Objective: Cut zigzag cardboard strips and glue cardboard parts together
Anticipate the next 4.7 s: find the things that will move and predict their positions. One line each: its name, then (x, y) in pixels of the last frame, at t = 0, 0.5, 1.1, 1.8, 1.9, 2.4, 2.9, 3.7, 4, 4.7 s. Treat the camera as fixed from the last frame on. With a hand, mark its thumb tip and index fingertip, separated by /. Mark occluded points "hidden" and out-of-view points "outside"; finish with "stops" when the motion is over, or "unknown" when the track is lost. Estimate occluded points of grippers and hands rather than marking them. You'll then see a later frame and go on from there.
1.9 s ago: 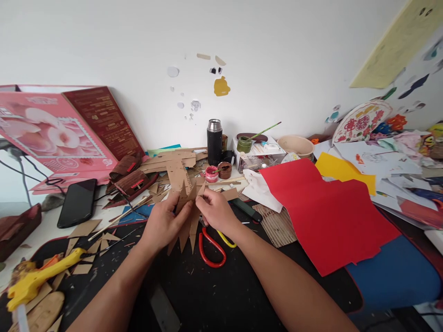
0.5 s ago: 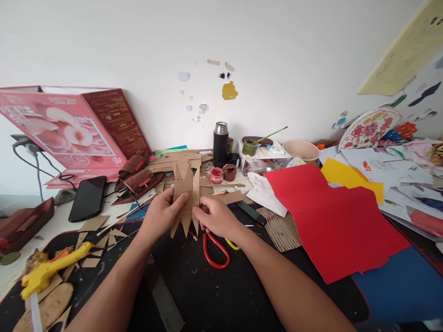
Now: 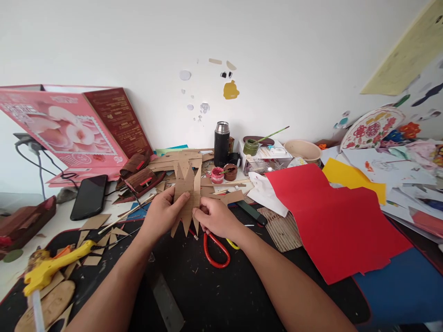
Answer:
zigzag cardboard cutout with pointed ends: (187, 199) (188, 198) (184, 196) (185, 197) (185, 197) (186, 198) (188, 198) (191, 205) (189, 211) (198, 194)
left hand: (193, 192)/(190, 194) (191, 193)/(189, 198) (186, 189)/(184, 192) (189, 190)/(188, 194) (189, 190)/(188, 193) (190, 191)/(188, 195) (189, 194)/(188, 199) (195, 192)/(196, 195) (196, 194)/(197, 199) (189, 201)/(190, 204)
right hand: (193, 211)/(199, 216) (194, 211)/(199, 214) (192, 209)/(200, 216) (192, 211)/(201, 218) (192, 211)/(201, 218) (193, 212)/(200, 219) (193, 214)/(200, 218) (193, 199)/(200, 210) (192, 198)/(200, 208) (205, 184)/(211, 198)

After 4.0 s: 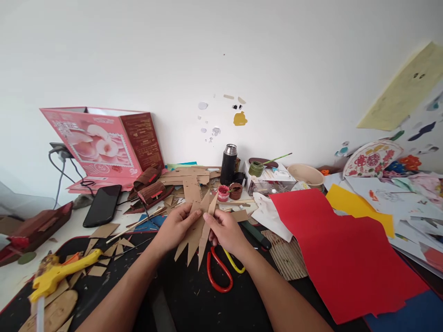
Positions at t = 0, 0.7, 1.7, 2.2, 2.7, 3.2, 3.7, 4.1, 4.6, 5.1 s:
zigzag cardboard cutout with pointed ends: (197, 227) (206, 210) (205, 198) (191, 217) (198, 224) (198, 233) stops
left hand: (205, 210)/(204, 216) (198, 217)/(197, 220) (200, 204)/(198, 221) (189, 201)/(188, 207) (205, 210)/(204, 212) (208, 216)/(207, 219) stops
right hand: (200, 214)/(206, 225) (214, 201)/(217, 215) (209, 205)/(207, 226) (208, 207)/(204, 216) (203, 210)/(207, 221) (206, 209)/(211, 220) (205, 213)/(209, 221) (205, 215)/(207, 221) (206, 217)/(210, 222) (207, 216)/(206, 220)

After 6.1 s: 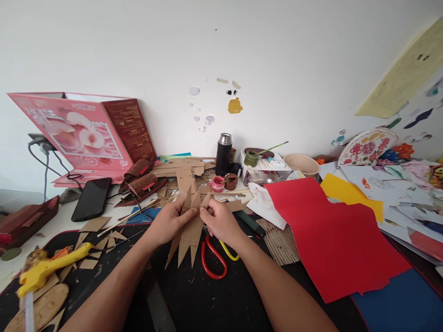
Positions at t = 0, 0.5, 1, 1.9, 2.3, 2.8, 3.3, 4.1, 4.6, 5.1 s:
zigzag cardboard cutout with pointed ends: (191, 225) (191, 228) (190, 225) (190, 224) (190, 225) (194, 221) (194, 218) (193, 218) (195, 218) (192, 215)

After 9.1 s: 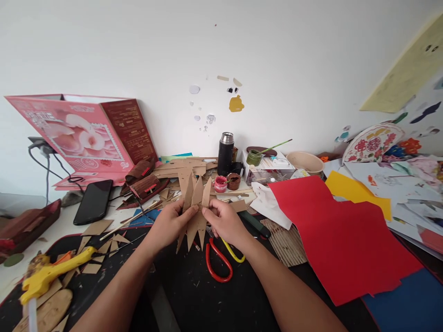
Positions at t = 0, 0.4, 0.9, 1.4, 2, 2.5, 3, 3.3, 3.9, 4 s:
left hand: (203, 205)/(202, 208) (204, 208)/(200, 215) stops

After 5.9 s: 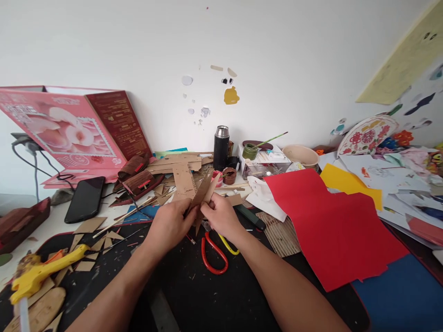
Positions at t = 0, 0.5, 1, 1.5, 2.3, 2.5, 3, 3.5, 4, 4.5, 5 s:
zigzag cardboard cutout with pointed ends: (198, 202) (194, 198) (194, 199) (195, 199) (192, 193) (192, 194) (193, 195) stops
left hand: (196, 206)/(189, 216) (198, 201)/(196, 205) (197, 205)/(196, 207) (198, 208)/(198, 208) (196, 202)/(193, 205) (196, 203)/(193, 207) (196, 204)/(195, 205) (197, 207)/(196, 208) (198, 204)/(193, 214) stops

